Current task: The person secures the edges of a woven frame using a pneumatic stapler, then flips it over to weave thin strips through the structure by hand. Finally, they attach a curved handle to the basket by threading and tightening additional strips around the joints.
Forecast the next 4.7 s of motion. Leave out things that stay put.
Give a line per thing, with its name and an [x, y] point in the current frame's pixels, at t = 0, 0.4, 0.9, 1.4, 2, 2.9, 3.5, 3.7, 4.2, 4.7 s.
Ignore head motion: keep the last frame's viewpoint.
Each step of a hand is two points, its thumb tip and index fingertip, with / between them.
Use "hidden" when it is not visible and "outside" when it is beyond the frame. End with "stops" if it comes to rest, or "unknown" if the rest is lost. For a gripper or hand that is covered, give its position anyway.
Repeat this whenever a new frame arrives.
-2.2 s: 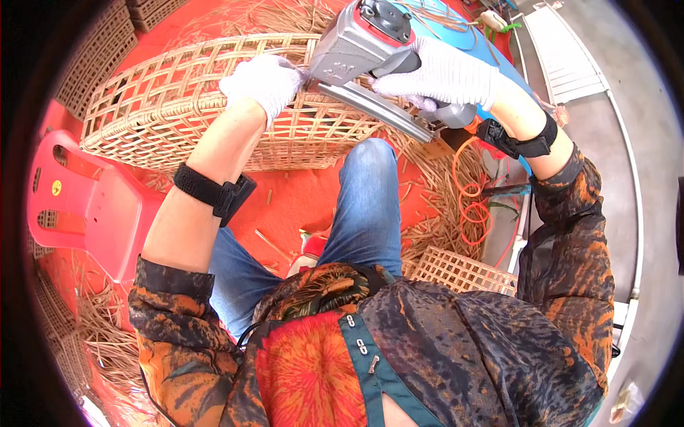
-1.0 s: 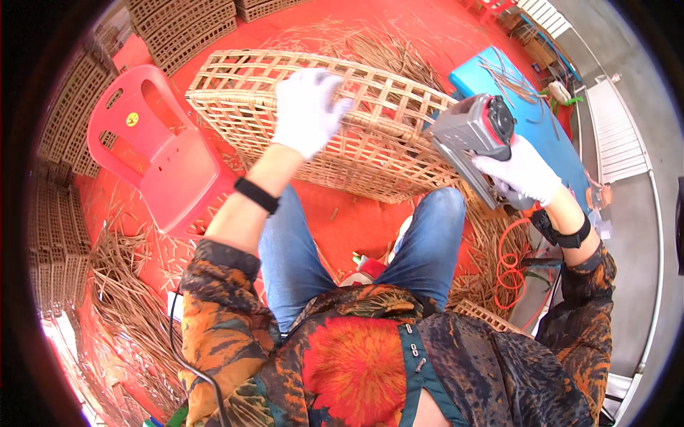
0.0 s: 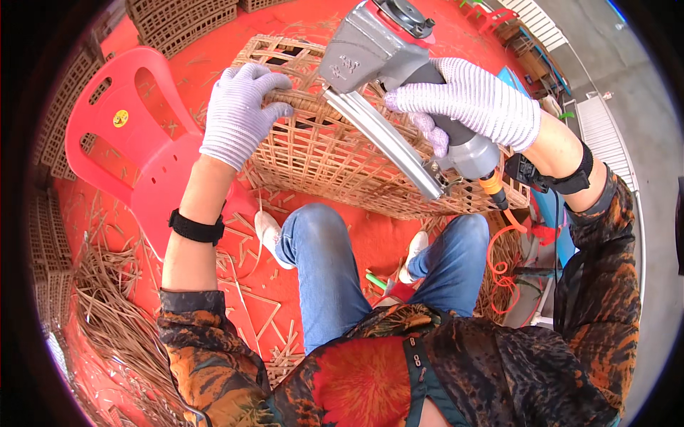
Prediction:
woven rectangular basket frame: [358, 139] [368, 143] [380, 145] [380, 150] [388, 153] [391, 153] [395, 155] [396, 155] [396, 155] [404, 159]
gray pneumatic stapler: [398, 91] [422, 93] [434, 96] [433, 104] [429, 104] [442, 106] [440, 108] [441, 107] [439, 106] [468, 113]
left hand: [282, 109]/[281, 83] [292, 113]/[291, 87] [327, 121]/[330, 94] [335, 124]/[329, 102] [340, 126]/[330, 100] [340, 133]/[339, 103] stops
right hand: [396, 102]/[435, 129] [420, 99]/[443, 126] [430, 111]/[439, 125] [429, 126]/[449, 135] [423, 122]/[428, 118] [444, 123]/[460, 130] [441, 123]/[473, 136] [439, 123]/[471, 134] [436, 126]/[458, 135] [461, 130]/[480, 145]

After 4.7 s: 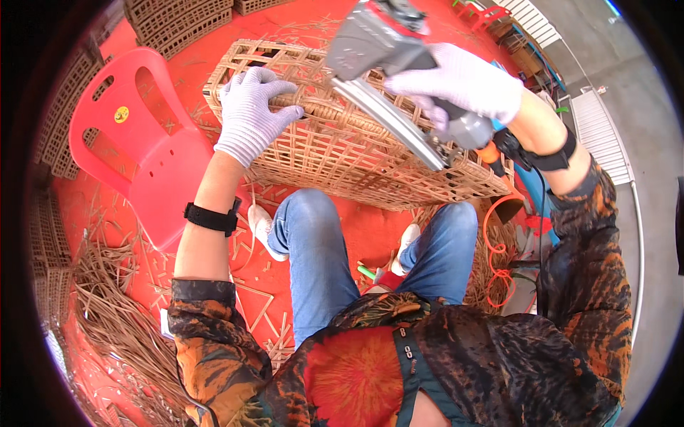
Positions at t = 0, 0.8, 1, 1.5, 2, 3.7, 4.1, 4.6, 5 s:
woven rectangular basket frame: [353, 137] [379, 138] [368, 141] [362, 141] [353, 140] [340, 135] [345, 134] stops
gray pneumatic stapler: [398, 75] [544, 146] [543, 151] [512, 111] [474, 83] [344, 46] [347, 47] [347, 47] [388, 39]
left hand: [292, 113]/[286, 87] [280, 75]/[269, 58] [308, 79]/[308, 68] [304, 82]/[313, 74] [296, 72]/[297, 68] [272, 69]/[270, 64] [274, 68]/[272, 63] [275, 68]/[274, 64] [269, 83]/[273, 72]
right hand: [388, 90]/[415, 108] [542, 162]/[536, 160] [542, 171]/[540, 159] [511, 137]/[509, 108] [474, 115]/[482, 109] [330, 54]/[375, 62] [330, 59]/[372, 69] [333, 59]/[373, 69] [372, 35]/[410, 55]

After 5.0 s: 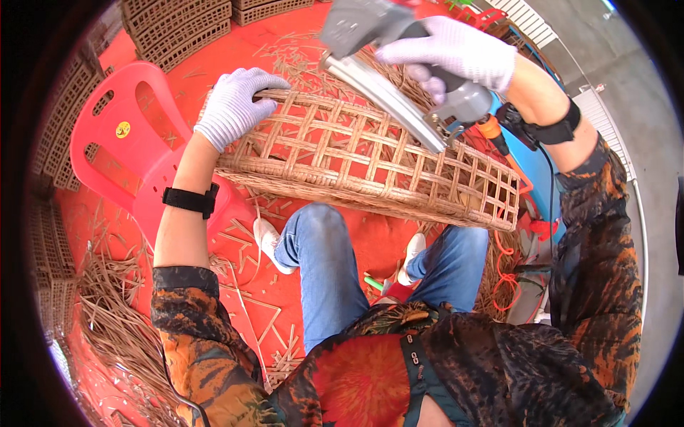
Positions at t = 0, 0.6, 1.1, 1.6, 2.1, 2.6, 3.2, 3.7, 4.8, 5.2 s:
woven rectangular basket frame: [358, 152] [388, 163] [394, 170] [392, 168] [396, 173] [396, 178] [388, 174] [382, 175] [391, 181] [383, 173]
gray pneumatic stapler: [398, 62] [523, 121] [531, 158] [522, 155] [517, 148] [498, 145] [492, 144] [491, 145] [494, 140] [548, 177]
left hand: [277, 100]/[280, 88] [338, 111]/[337, 99] [368, 127]/[376, 116] [372, 120]/[376, 116] [413, 138]/[413, 128] [426, 144]/[421, 136] [424, 145]/[419, 135] [427, 144]/[419, 137] [421, 139]/[415, 129] [415, 140]/[402, 132]
right hand: [382, 58]/[418, 77] [527, 125]/[517, 122] [538, 169]/[532, 155] [531, 165]/[528, 160] [540, 160]/[519, 154] [509, 161]/[510, 166] [492, 162]/[503, 161] [497, 162]/[495, 146] [506, 158]/[515, 165] [558, 175]/[553, 188]

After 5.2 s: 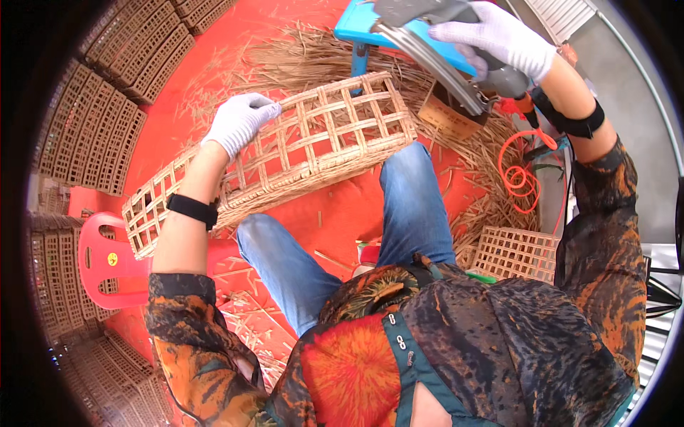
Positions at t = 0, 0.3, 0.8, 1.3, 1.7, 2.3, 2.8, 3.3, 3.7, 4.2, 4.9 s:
woven rectangular basket frame: [276, 155] [265, 152] [250, 163] [247, 171] [230, 157] [205, 171] [199, 189] [206, 180] [211, 173] stops
gray pneumatic stapler: [449, 43] [480, 71] [500, 52] [496, 30] [487, 33] [474, 54] stops
left hand: [281, 105]/[272, 105] [246, 97]/[242, 103] [222, 195]/[213, 173] [204, 225]/[194, 201] [195, 209]/[189, 185] [182, 173]/[179, 160] [136, 230]/[118, 219] [159, 191]/[145, 176] [165, 176]/[153, 159] [167, 172]/[156, 153] [184, 166]/[173, 149]
right hand: [445, 34]/[456, 55] [470, 73]/[473, 81] [491, 51]/[493, 50] [501, 33]/[499, 27] [485, 41]/[494, 25] [292, 66]/[288, 39] [275, 104]/[268, 88] [219, 151]/[201, 141] [212, 144]/[190, 139] [207, 144]/[191, 135] [198, 156]/[198, 138]

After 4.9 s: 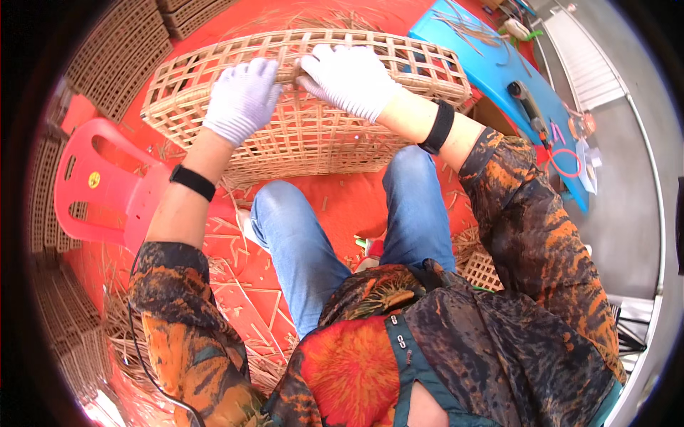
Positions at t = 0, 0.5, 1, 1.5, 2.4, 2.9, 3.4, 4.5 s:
woven rectangular basket frame: [305, 105] [323, 97] [317, 92] [323, 91] [308, 93] [290, 105] [283, 102] [249, 110]
left hand: [274, 87]/[273, 64] [327, 94]/[337, 63] [342, 83]/[345, 57] [341, 81]/[345, 56] [341, 77]/[342, 63] [189, 98]/[195, 70] [215, 80]/[212, 57] [172, 97]/[165, 69]
right hand: [309, 80]/[317, 65] [394, 90]/[393, 68] [378, 81]/[376, 63] [378, 85]/[379, 68] [425, 92]/[424, 71] [309, 84]/[299, 60] [260, 70]/[251, 57] [190, 81]/[182, 59]

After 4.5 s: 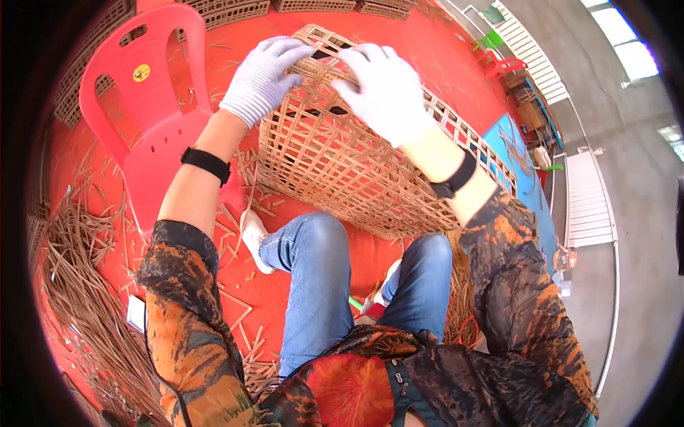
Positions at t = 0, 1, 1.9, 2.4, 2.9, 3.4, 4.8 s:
woven rectangular basket frame: [363, 144] [357, 144] [406, 165] [407, 167] [419, 169] [418, 164] [419, 160]
left hand: [293, 75]/[310, 46] [290, 71]/[301, 54] [380, 136]/[400, 116] [392, 134]/[405, 118] [416, 153]/[437, 138] [435, 164]/[450, 153] [449, 174]/[458, 161]
right hand: [337, 82]/[345, 56] [319, 83]/[331, 64] [426, 164]/[435, 147] [427, 160]/[430, 144] [469, 185]/[483, 165] [461, 188]/[470, 176] [478, 198]/[490, 189]

